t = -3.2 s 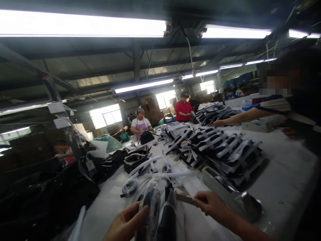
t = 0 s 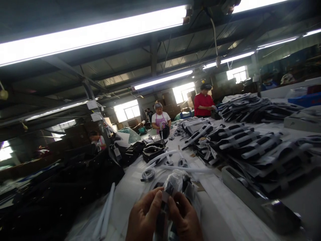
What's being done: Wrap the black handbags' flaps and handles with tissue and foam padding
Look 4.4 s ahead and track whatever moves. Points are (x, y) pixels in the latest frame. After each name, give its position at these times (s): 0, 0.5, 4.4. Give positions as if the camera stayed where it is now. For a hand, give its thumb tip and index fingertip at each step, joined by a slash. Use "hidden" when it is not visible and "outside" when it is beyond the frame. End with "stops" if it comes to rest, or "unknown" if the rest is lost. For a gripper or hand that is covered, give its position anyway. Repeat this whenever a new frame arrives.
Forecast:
black handbag with wrapped handles: (178, 201) (180, 204) (175, 208)
right hand: (167, 196)/(165, 195) (167, 200)/(165, 200) (248, 217)/(251, 223)

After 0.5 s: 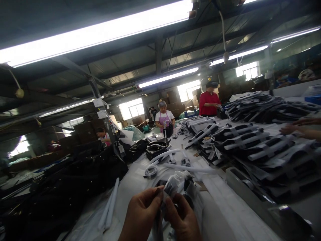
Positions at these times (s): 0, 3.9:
right hand: (168, 197)/(166, 198) (252, 220)/(255, 226)

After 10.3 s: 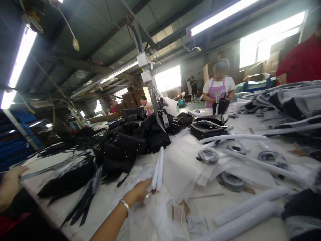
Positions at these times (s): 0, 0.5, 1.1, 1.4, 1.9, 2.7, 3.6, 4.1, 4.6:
tissue strip with brown tape: hidden hidden (152, 192) (152, 192) (152, 192) (152, 192) (159, 182) (171, 198) (182, 205)
left hand: (155, 192)/(156, 184) (147, 182)/(147, 175) (146, 185)/(145, 178) (143, 190)/(145, 179) (139, 196)/(144, 179) (139, 196)/(143, 179) (139, 191)/(141, 178) (152, 195)/(150, 181) (147, 200)/(150, 183)

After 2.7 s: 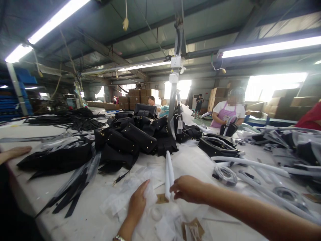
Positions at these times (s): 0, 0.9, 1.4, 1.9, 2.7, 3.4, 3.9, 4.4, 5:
tissue strip with brown tape: (162, 199) (180, 191) (221, 216) (241, 230) outside hidden hidden hidden hidden
left hand: (142, 200)/(148, 181) (142, 193)/(146, 178) (157, 201)/(156, 185) (153, 206)/(157, 188) (168, 197)/(163, 183) unknown
right hand: (176, 199)/(170, 196) (184, 195)/(182, 189) (233, 224)/(226, 222) unknown

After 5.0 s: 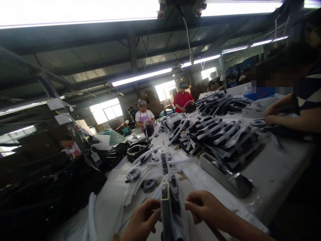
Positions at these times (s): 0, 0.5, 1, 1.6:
black handbag with wrapped handles: (172, 211) (174, 216) (176, 216) (171, 204)
tissue strip with brown tape: (183, 213) (174, 206) (180, 222) (170, 209)
right hand: (184, 205)/(188, 212) (171, 206)/(174, 212) (191, 227)/(185, 230) (174, 211)/(168, 196)

